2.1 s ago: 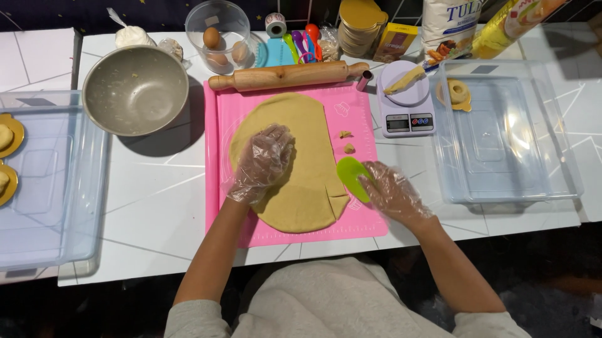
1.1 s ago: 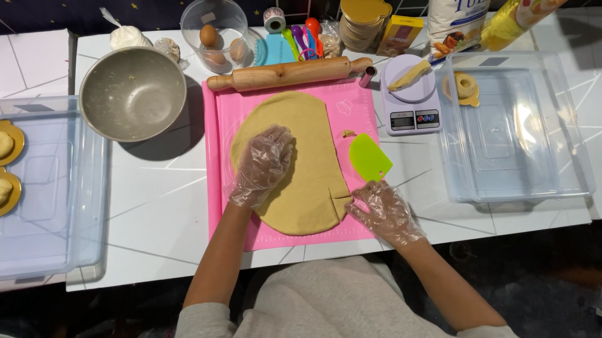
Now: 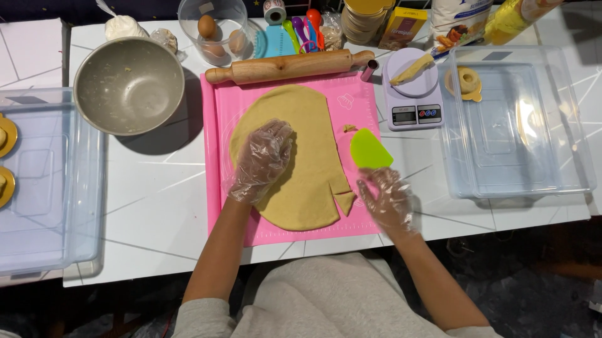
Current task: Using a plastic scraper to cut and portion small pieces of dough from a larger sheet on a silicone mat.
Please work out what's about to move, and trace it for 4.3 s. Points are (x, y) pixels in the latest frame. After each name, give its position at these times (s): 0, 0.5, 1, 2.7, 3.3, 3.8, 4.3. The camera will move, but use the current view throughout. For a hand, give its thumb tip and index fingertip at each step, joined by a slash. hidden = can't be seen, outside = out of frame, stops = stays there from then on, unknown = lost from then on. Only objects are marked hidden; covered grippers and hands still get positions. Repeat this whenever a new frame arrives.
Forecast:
green plastic dough scraper: (371, 151) (361, 171) (325, 194) (344, 187) (333, 188) (366, 173) (378, 160)
left hand: (272, 140)/(283, 133) (294, 146)/(290, 146) (295, 150)/(293, 143) (302, 148)/(298, 150) (295, 150)/(299, 146) stops
right hand: (354, 182)/(355, 171) (365, 183)/(366, 170) (331, 196)/(331, 187) (351, 199)/(346, 184) (356, 199)/(334, 184) (366, 177)/(378, 161) (383, 165)/(402, 149)

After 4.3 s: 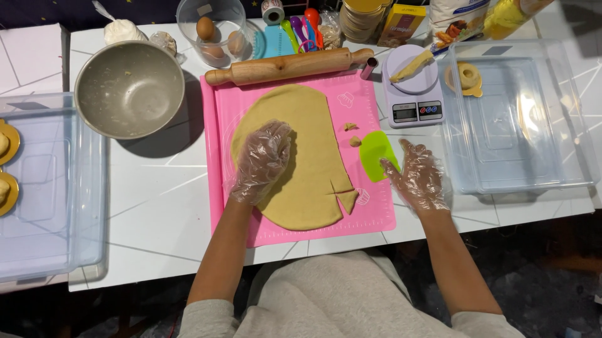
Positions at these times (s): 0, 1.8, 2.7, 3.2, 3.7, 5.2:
small triangular dough piece: (347, 200) (417, 57) (422, 56) (420, 58) (416, 56) (346, 107)
left hand: (296, 146)/(296, 144) (272, 141)/(279, 131) (287, 145)/(291, 132) (272, 140)/(281, 131) (271, 139)/(281, 131) (325, 132)/(324, 127)
right hand: (384, 161)/(403, 144) (428, 54)/(429, 50) (451, 41)/(452, 40) (432, 51)/(434, 52) (424, 55)/(429, 51) (366, 173)/(391, 137)

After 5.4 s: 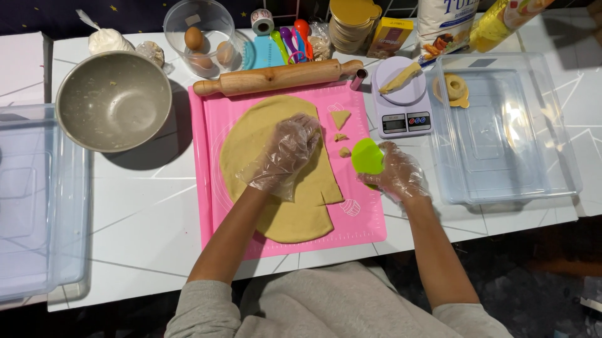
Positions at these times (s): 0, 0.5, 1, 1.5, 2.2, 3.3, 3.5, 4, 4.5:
green plastic dough scraper: (369, 158) (362, 160) (368, 119) (349, 105) (345, 95) (368, 161) stops
left hand: (322, 147)/(319, 140) (327, 148)/(322, 141) (332, 117)/(335, 125) (342, 138)/(347, 130) (334, 128)/(339, 121) (276, 119)/(283, 116) (274, 125)/(280, 121) (273, 123)/(277, 117) (271, 123)/(271, 115)
right hand: (363, 180)/(382, 150) (361, 179)/(376, 151) (378, 126)/(370, 119) (352, 106)/(359, 98) (350, 97)/(355, 87) (340, 117)/(340, 109) (338, 118)/(340, 111) (346, 113)/(351, 107) (342, 114)/(344, 104)

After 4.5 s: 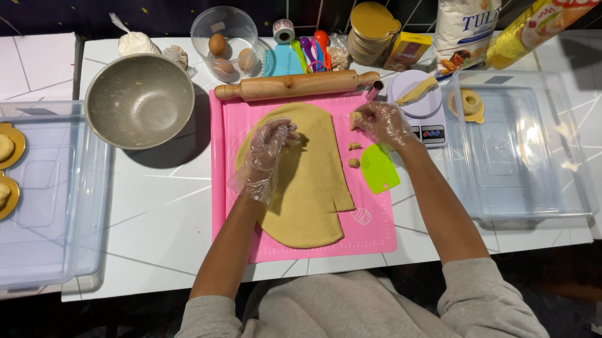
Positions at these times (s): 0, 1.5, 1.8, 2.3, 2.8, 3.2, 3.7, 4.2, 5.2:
green plastic dough scraper: (379, 169) (373, 166) (377, 166) (378, 168) (385, 166) (383, 169) (378, 171) (386, 169) (360, 107)
left hand: (287, 129)/(287, 121) (343, 132)/(345, 122) (344, 132)/(347, 121) (344, 136)/(349, 124) (351, 167)/(357, 153) (358, 196)/(366, 182) (362, 207)/(372, 192) (362, 192)/(366, 175) (345, 140)/(344, 126)
right hand: (355, 123)/(357, 113) (366, 185)/(391, 168) (370, 188)/(395, 157) (375, 190)/(397, 152) (385, 181)/(398, 155) (403, 164)/(394, 155) (400, 170)/(395, 171) (389, 167)/(392, 150) (362, 113)/(367, 91)

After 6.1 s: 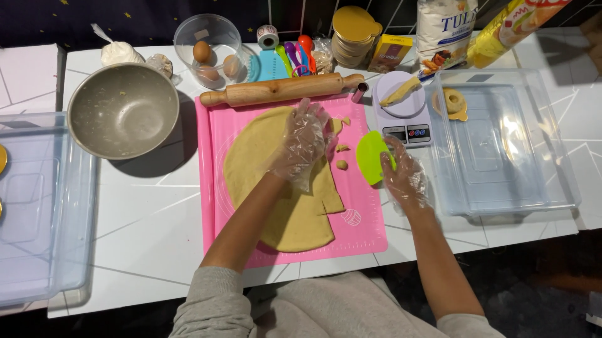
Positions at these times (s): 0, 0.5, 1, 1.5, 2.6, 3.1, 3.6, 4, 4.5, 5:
green plastic dough scraper: (373, 157) (365, 177) (365, 177) (365, 177) (365, 177) (365, 177) (365, 177) (363, 176) (364, 166) (365, 169)
small triangular dough piece: (337, 126) (338, 128) (364, 129) (405, 97) (406, 96) (405, 95) (336, 136) stops
left hand: (335, 135)/(328, 113) (314, 121)/(316, 113) (342, 136)/(341, 132) (292, 145)/(292, 146) (278, 143)/(290, 148) (277, 142)/(290, 146) (312, 144)/(311, 141) (334, 143)/(325, 136) (336, 141)/(325, 140) (349, 180)/(337, 181)
right hand: (383, 154)/(381, 143) (380, 154)/(385, 157) (368, 127)/(370, 130) (411, 91)/(418, 90) (428, 87)/(430, 92) (403, 99)/(411, 100) (344, 138)/(346, 134) (361, 176)/(383, 163) (355, 186)/(380, 154) (358, 180)/(381, 152)

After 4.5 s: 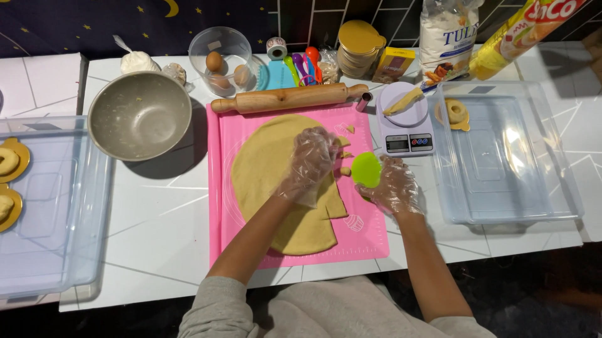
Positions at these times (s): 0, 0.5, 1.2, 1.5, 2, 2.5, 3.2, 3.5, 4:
green plastic dough scraper: (367, 172) (369, 174) (368, 177) (370, 176) (352, 130) (346, 126) (371, 115) (377, 158) (366, 170)
left hand: (340, 147)/(329, 146) (353, 186)/(341, 186) (361, 185)/(349, 188) (358, 185)/(344, 190) (340, 145)/(329, 142) (336, 150)/(331, 146) (329, 147)/(328, 142) (322, 126)/(329, 129) (349, 152)/(344, 136)
right hand: (358, 191)/(383, 160) (362, 185)/(384, 158) (371, 174)/(383, 173) (364, 176)/(377, 172) (365, 134)/(358, 123) (358, 132)/(352, 119) (367, 124)/(380, 110) (389, 157)/(389, 150) (377, 154)/(383, 155)

